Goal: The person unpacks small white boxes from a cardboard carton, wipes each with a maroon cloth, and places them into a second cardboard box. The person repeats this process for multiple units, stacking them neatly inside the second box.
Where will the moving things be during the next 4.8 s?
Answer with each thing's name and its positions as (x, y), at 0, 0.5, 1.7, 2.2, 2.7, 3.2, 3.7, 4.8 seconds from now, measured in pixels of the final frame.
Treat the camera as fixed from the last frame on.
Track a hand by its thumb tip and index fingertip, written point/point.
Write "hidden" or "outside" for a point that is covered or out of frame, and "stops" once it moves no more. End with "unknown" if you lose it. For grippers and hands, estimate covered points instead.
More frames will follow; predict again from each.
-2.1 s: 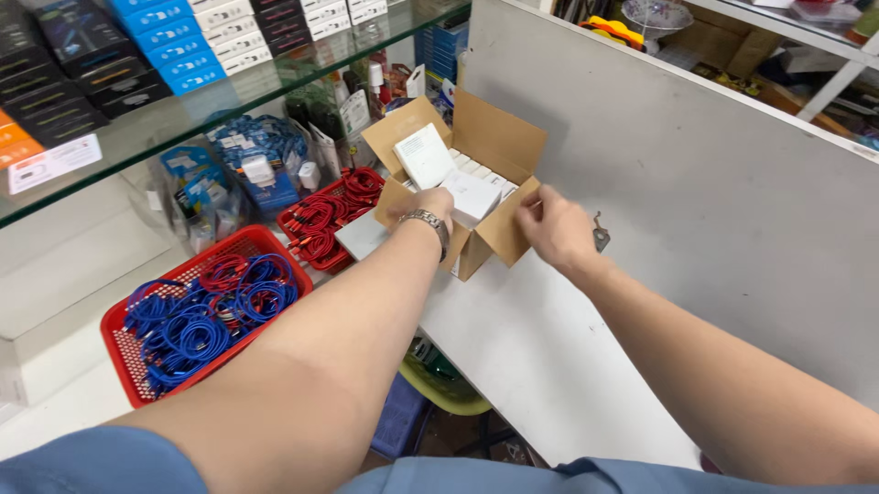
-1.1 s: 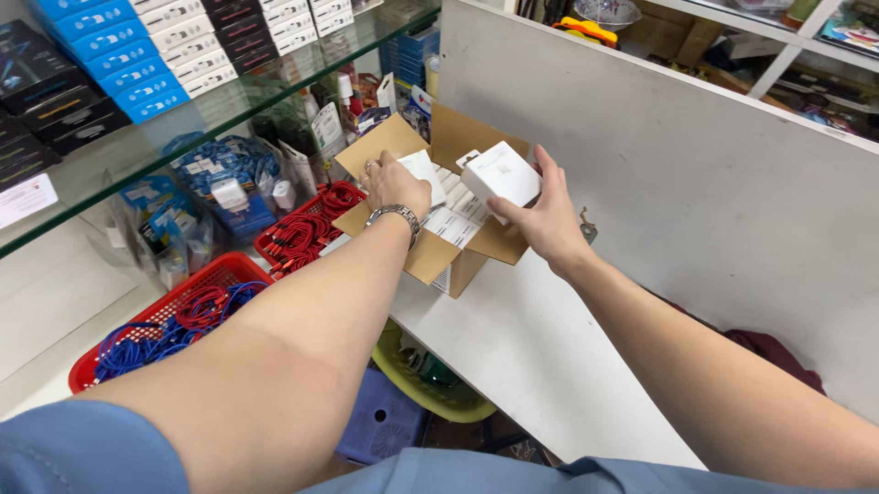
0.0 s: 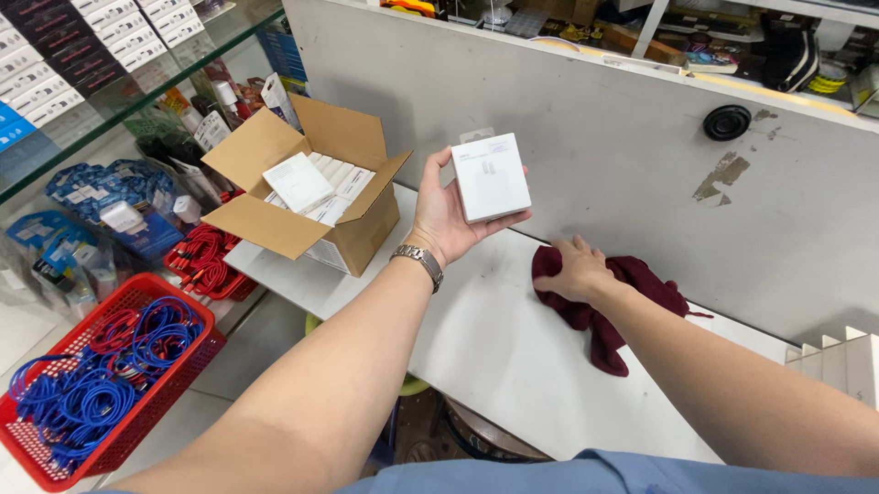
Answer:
maroon cloth: (611, 302) (538, 258) (561, 282) (572, 298) stops
small white box: (490, 177) (477, 226) (473, 211) (478, 199) (456, 217) (457, 292) stops
small white box: (298, 181) (298, 181) (298, 181) (298, 181) (298, 181) (298, 181) (306, 180) (385, 102)
left hand: (446, 146)/(505, 150) (452, 188)/(478, 201) (431, 182)/(482, 187) (433, 162)/(472, 172) (411, 197)/(425, 212) (349, 195)/(369, 219) (290, 175)/(280, 182) (337, 121)/(349, 114)
right hand: (536, 283)/(556, 242) (530, 193)/(538, 194) (548, 238)/(564, 225) (498, 201)/(482, 191) (475, 220)/(470, 214) (452, 236)/(466, 222) (330, 168)/(327, 169) (408, 110)/(407, 78)

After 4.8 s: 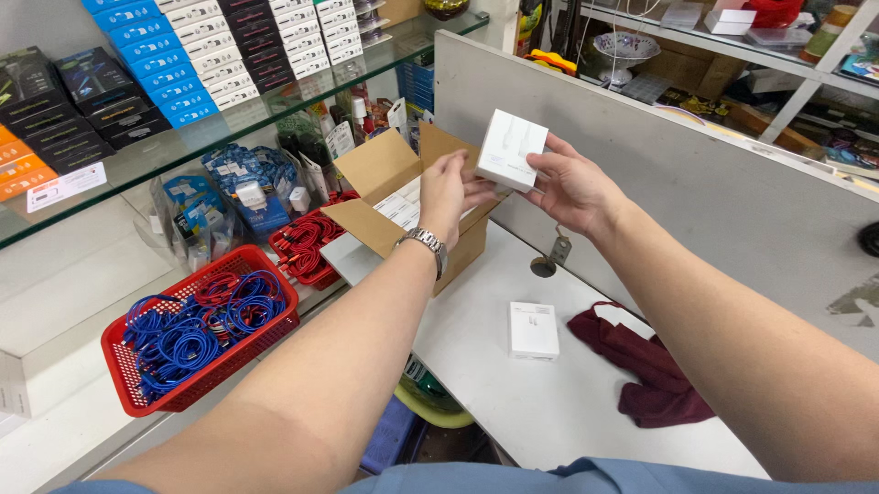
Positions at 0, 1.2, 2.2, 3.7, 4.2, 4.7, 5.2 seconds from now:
open cardboard carton: (412, 213) (426, 212) (444, 214) (450, 225) stops
small white box: (511, 150) (527, 329) stops
small white box: hidden hidden hidden (477, 162) (589, 291) (543, 316) (543, 316)
left hand: (461, 157)/(471, 152) (447, 207)/(447, 206) (427, 235)/(412, 234) (471, 179)/(445, 150) (552, 246)/(548, 260) (484, 259)/(458, 230) (486, 241)/(464, 238)
right hand: (530, 160)/(533, 131) (545, 259)/(568, 242) (464, 259)/(465, 241) (505, 136)/(505, 139) (612, 259)/(598, 262) (540, 183)/(537, 182) (498, 228)/(481, 218)

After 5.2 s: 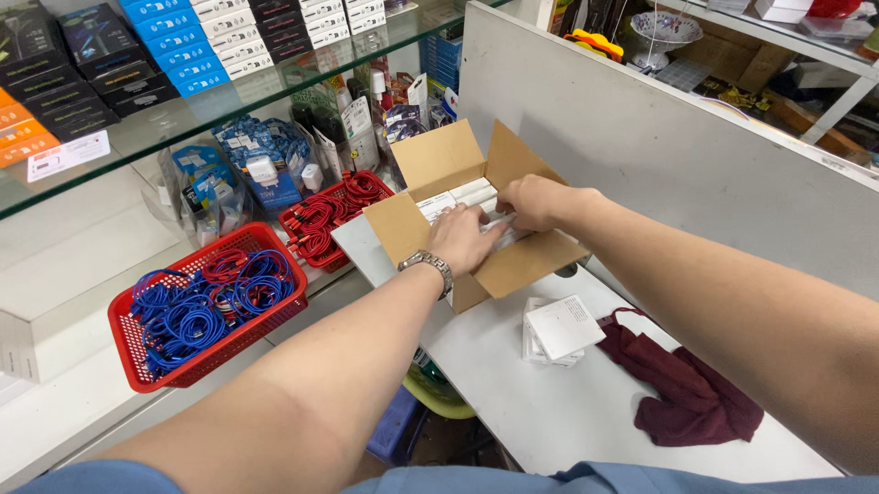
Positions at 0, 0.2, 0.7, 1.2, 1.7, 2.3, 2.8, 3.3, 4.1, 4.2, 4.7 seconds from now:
small white box: (564, 327) (564, 327) (564, 327) (564, 327) (571, 340) (578, 352) (588, 360) stops
small white box: hidden hidden hidden (543, 163) (612, 311) (606, 328) (614, 334) stops
small white box: hidden hidden hidden hidden hidden hidden hidden hidden (492, 157) (517, 190) (556, 298)
left hand: (509, 239)/(484, 233) (499, 251)/(483, 225) (498, 238)/(485, 218) (517, 145)/(515, 148) (577, 304)/(565, 298) (558, 331)/(561, 332) (559, 197)/(553, 228) (501, 245)/(488, 226) (461, 146)/(468, 160) (487, 163)/(495, 180) (521, 284)/(514, 352)
right hand: (521, 224)/(502, 212) (525, 229)/(497, 222) (522, 226)/(502, 218) (549, 156)/(551, 131) (616, 295)/(612, 301) (604, 325)/(606, 327) (589, 210)/(601, 198) (536, 244)/(514, 219) (536, 167)/(525, 179) (546, 165)/(523, 176) (582, 319)/(564, 286)

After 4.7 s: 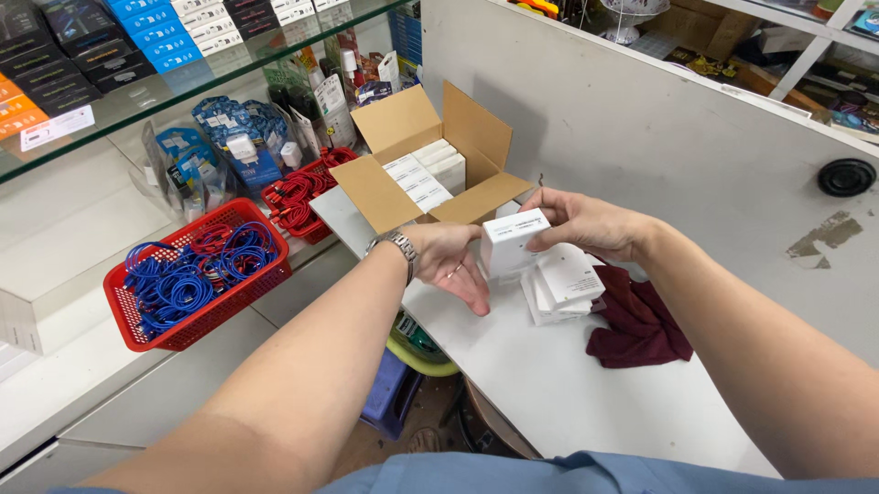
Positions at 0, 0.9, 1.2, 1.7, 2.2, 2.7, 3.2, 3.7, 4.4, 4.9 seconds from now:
small white box: (515, 242) (517, 313) stops
stack of small white boxes: hidden hidden hidden (440, 154) (446, 154) (446, 156) (455, 124) (538, 204) (499, 279) (522, 278)
left hand: (484, 232)/(480, 295) (507, 258)/(503, 271) (465, 149)/(463, 174) (436, 172)/(427, 163) (450, 178)/(437, 153) (457, 181)/(438, 133) (430, 98)/(453, 115) (515, 168)/(513, 165) (492, 269)/(473, 277) (503, 235)/(492, 247)
right hand: (530, 250)/(516, 224) (528, 196)/(528, 217) (486, 161)/(505, 167) (474, 177)/(467, 170) (466, 175)/(441, 132) (469, 176)/(455, 148) (468, 158)/(469, 98) (557, 154)/(532, 179) (566, 209)/(563, 212) (564, 207)/(572, 220)

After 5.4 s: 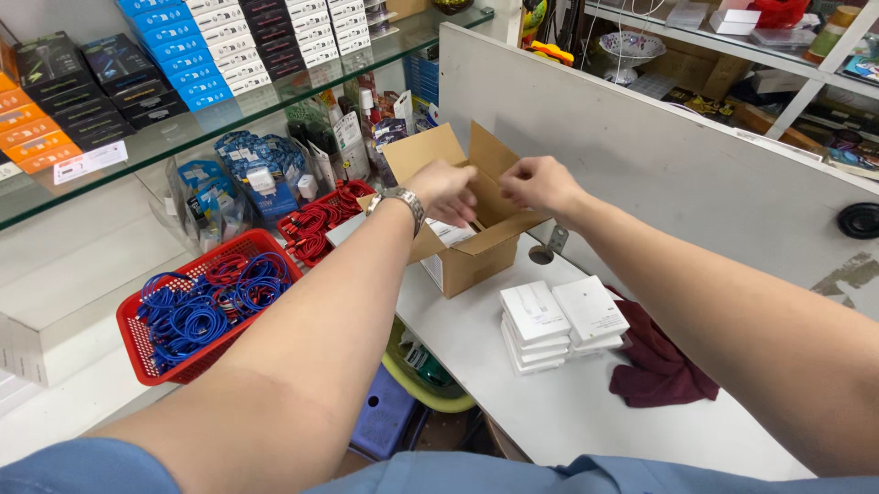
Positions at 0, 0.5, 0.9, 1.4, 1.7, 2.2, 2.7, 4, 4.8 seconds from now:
small white box: hidden hidden hidden hidden hidden hidden hidden (494, 195) (638, 260)
left hand: (473, 173)/(469, 202) (443, 224)/(431, 205) (450, 220)/(436, 204) (443, 227)/(438, 185) (443, 224)/(437, 193) (444, 219)/(436, 181) (438, 198)/(436, 185) (456, 173)/(449, 144) (655, 267)/(640, 237)
right hand: (505, 181)/(505, 184) (462, 250)/(451, 202) (463, 248)/(460, 196) (460, 251)/(468, 190) (458, 249)/(466, 184) (456, 241)/(468, 195) (455, 223)/(468, 204) (477, 164)/(501, 110) (641, 357)/(653, 318)

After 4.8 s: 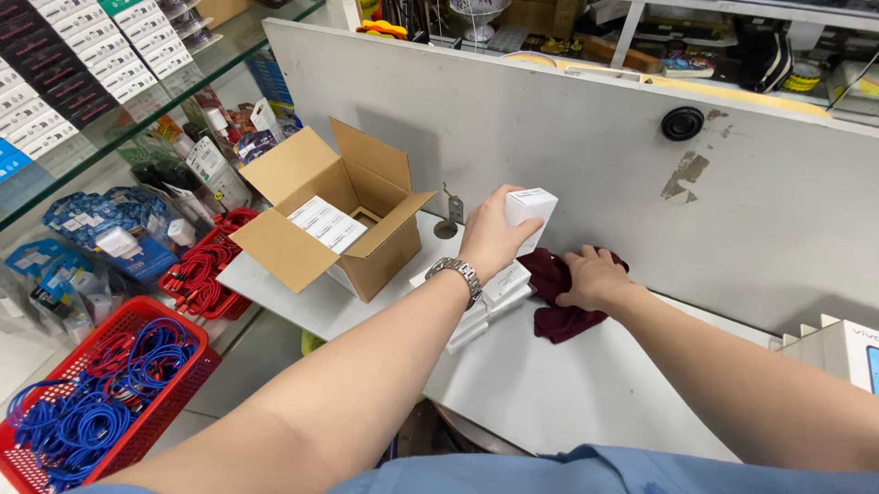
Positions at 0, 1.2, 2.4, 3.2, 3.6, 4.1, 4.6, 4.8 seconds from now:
small white box: (530, 217) (508, 180) (450, 284) (473, 294) stops
row of small white boxes: (327, 224) (327, 224) (327, 224) (333, 228) (338, 236) (334, 215) stops
left hand: (541, 220)/(522, 196) (522, 200)/(516, 166) (453, 284)/(421, 318) (335, 227)/(322, 218) (342, 234)/(328, 218) (346, 221)/(331, 216) (329, 201)/(321, 178) (328, 225)/(325, 180)
right hand: (563, 302)/(563, 262) (548, 172)/(547, 179) (453, 271)/(452, 244) (369, 252)/(355, 212) (370, 255)/(327, 199) (361, 251)/(345, 186) (360, 242)/(357, 174) (363, 241)/(353, 190)

